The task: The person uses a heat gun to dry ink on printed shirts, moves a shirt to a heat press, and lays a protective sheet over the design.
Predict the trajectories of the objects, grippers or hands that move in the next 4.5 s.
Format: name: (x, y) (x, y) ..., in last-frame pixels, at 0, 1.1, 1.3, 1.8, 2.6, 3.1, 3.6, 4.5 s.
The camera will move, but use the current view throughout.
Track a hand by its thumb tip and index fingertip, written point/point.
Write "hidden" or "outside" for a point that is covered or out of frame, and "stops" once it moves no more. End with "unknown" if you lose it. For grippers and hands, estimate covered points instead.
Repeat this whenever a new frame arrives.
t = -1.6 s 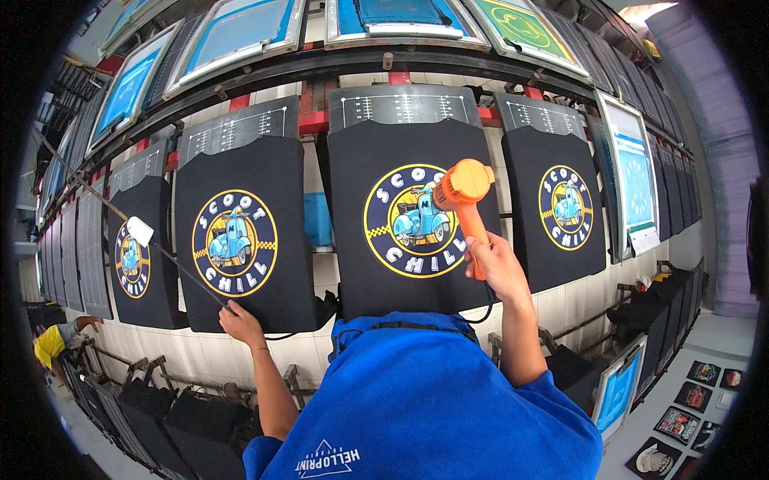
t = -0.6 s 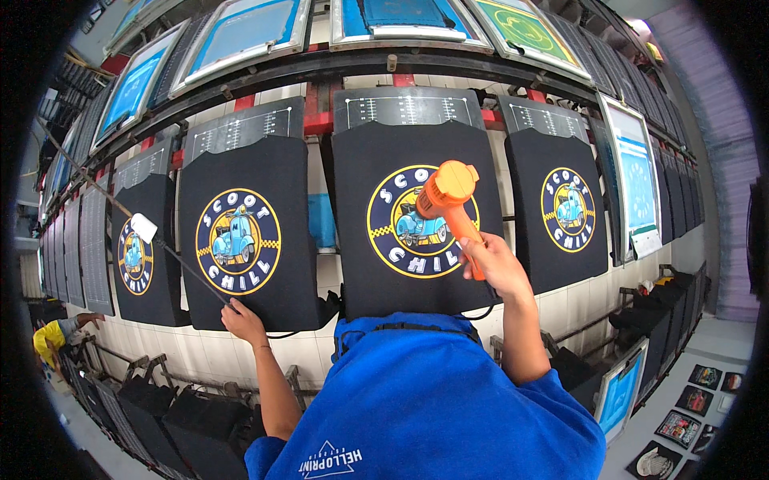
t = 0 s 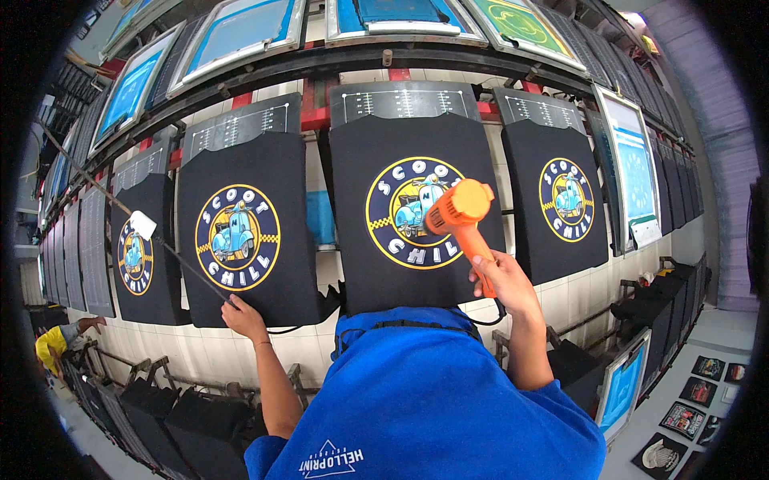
orange heat gun: (464, 222) (203, 211) (201, 198) (200, 205) (214, 199) (215, 197) (220, 204) (214, 200)
black power cord with white plug socket: (143, 224) (103, 252) (107, 244) (125, 237) (124, 237) (115, 239) (118, 238) (123, 236)
left hand: (231, 296)/(235, 304) (150, 322)/(156, 323) (147, 315)/(153, 317) stops
right hand: (474, 257)/(469, 263) (206, 244)/(217, 252) (202, 228)/(215, 236) (200, 235)/(215, 241) (216, 231)/(226, 239) (217, 228)/(226, 235) (220, 235)/(230, 243) (213, 228)/(222, 239)

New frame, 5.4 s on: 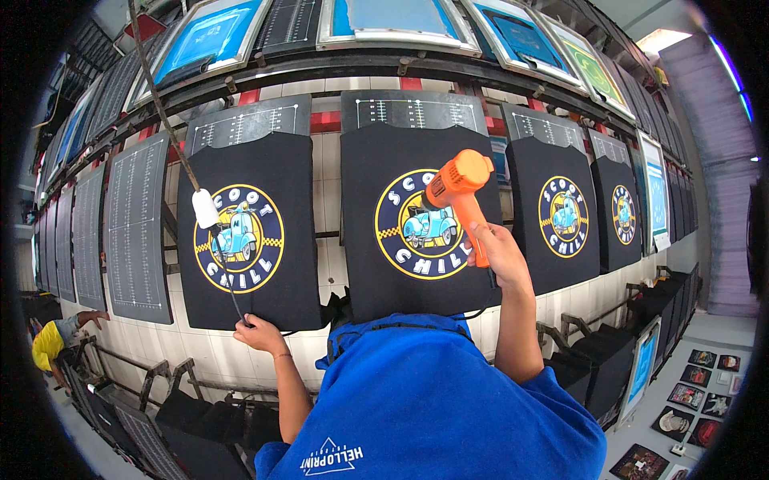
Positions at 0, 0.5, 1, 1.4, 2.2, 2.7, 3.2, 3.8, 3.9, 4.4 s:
orange heat gun: (463, 192) (480, 197) (483, 213) (473, 196) (456, 206) (461, 225) (455, 220) (429, 226) (434, 229) (441, 238)
right hand: (472, 222)/(464, 233) (486, 228)/(479, 239) (489, 243)/(479, 252) (477, 228)/(471, 239) (462, 241)/(457, 250) (470, 260)/(465, 267) (462, 256)/(458, 263) (445, 260)/(442, 267) (445, 264)/(443, 271) (455, 273)/(452, 279)

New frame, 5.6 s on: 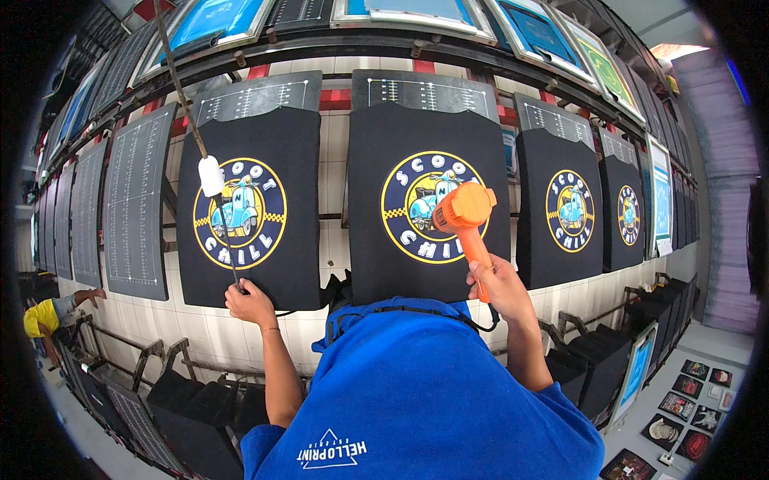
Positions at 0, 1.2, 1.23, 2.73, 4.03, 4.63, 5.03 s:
orange heat gun: (466, 224) (489, 217) (489, 218) (489, 203) (480, 168) (465, 219) (363, 238)
black power cord with white plug socket: (210, 176) (208, 178) (208, 178) (208, 178) (208, 178) (201, 188) (144, 232)
left hand: (242, 281)/(243, 288) (242, 281)/(241, 288) (242, 281)/(241, 288) (242, 280)/(242, 287) (242, 282)/(241, 288) (228, 293)/(231, 297) (162, 301)/(166, 305)
right hand: (474, 263)/(468, 269) (495, 250)/(487, 257) (496, 250)/(488, 257) (491, 236)/(483, 243) (479, 202)/(471, 211) (475, 257)/(466, 264) (366, 292)/(365, 283)

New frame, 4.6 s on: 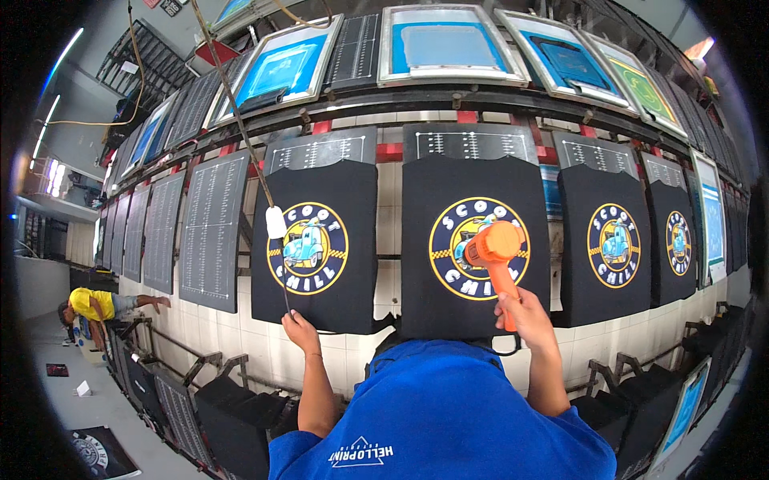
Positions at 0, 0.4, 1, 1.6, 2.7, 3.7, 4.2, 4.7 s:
orange heat gun: (495, 258) (405, 273) (281, 208) (278, 212) (287, 210) (290, 214) (280, 219) (276, 234)
black power cord with white plug socket: (275, 223) (219, 253) (203, 244) (203, 246) (198, 246) stops
left hand: (292, 312)/(294, 317) (230, 312)/(233, 316) (201, 293)/(201, 292) stops
right hand: (502, 292)/(496, 299) (403, 317)/(405, 311) (280, 240)/(287, 248) (278, 245)/(285, 250) (286, 243)/(293, 248) (287, 249)/(293, 253) (277, 252)/(284, 257) (276, 266)/(285, 272)

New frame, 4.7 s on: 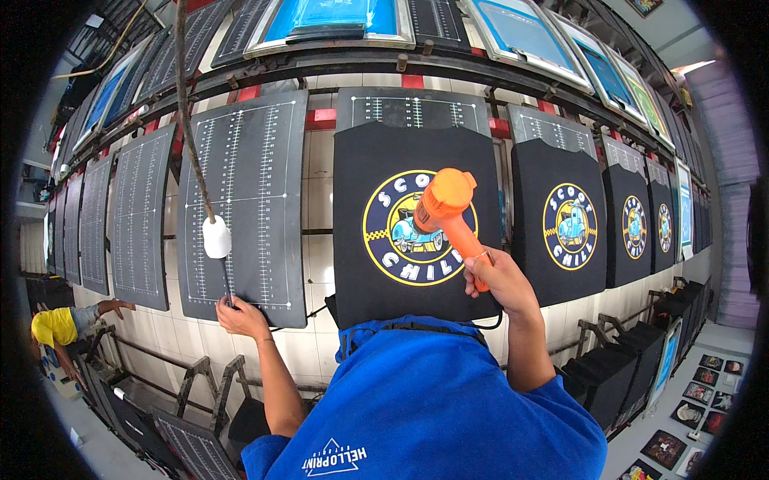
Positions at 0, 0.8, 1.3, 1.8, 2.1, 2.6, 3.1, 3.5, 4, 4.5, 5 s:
orange heat gun: (448, 214) (423, 202) (412, 224) (421, 235) (427, 244) (457, 245) (444, 222) (437, 229) (433, 201) (468, 196) (470, 200)
black power cord with white plug socket: (216, 236) (220, 234) (219, 231) (220, 228) (218, 228) (210, 238) (108, 267) (172, 188) (172, 180) stops
left hand: (231, 297)/(223, 299) (231, 297)/(223, 299) (231, 297)/(222, 298) (232, 297)/(225, 297) (231, 296)/(224, 296) (221, 307)/(216, 302) (147, 308)/(157, 314) (173, 273)/(173, 280) (279, 254)/(262, 237) (385, 234)/(371, 206) (388, 249)/(375, 217)
right hand: (465, 258)/(463, 264) (440, 247)/(438, 251) (433, 270)/(431, 273) (441, 284)/(442, 286) (444, 291)/(445, 293) (465, 291)/(464, 294) (450, 270)/(449, 276) (449, 278)/(448, 281) (442, 246)/(442, 255) (468, 241)/(464, 248) (471, 243)/(467, 251)

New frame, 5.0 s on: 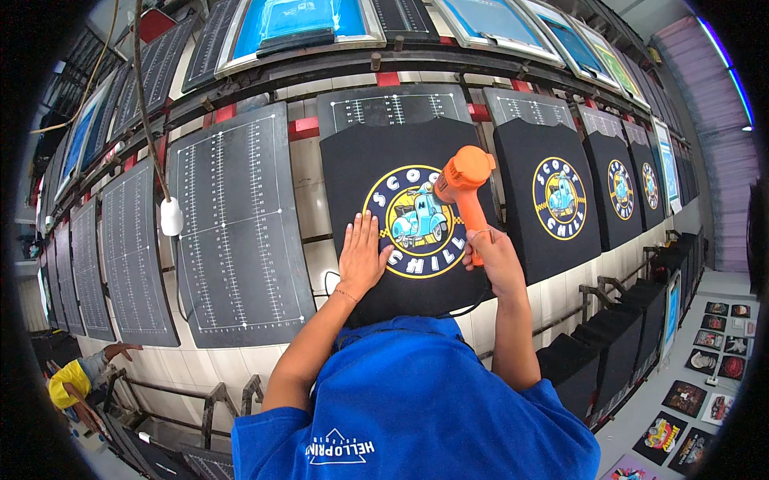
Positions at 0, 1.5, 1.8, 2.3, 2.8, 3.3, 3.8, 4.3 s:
orange heat gun: (465, 190) (469, 211) (473, 215) (474, 230) (478, 245) (473, 235) (448, 244) (425, 215)
left hand: (390, 247)/(373, 218) (406, 261)/(398, 230) (399, 240)/(387, 212) (403, 264)/(392, 235) (388, 258)/(369, 233) (389, 275)/(371, 250) (387, 292)/(371, 266) (402, 310)/(403, 300)
right hand: (472, 230)/(469, 238) (469, 251)/(466, 255) (480, 255)/(476, 261) (481, 273)/(478, 277) (482, 287)/(479, 290) (476, 278)/(472, 279) (462, 285)/(455, 282) (437, 262)/(429, 250)

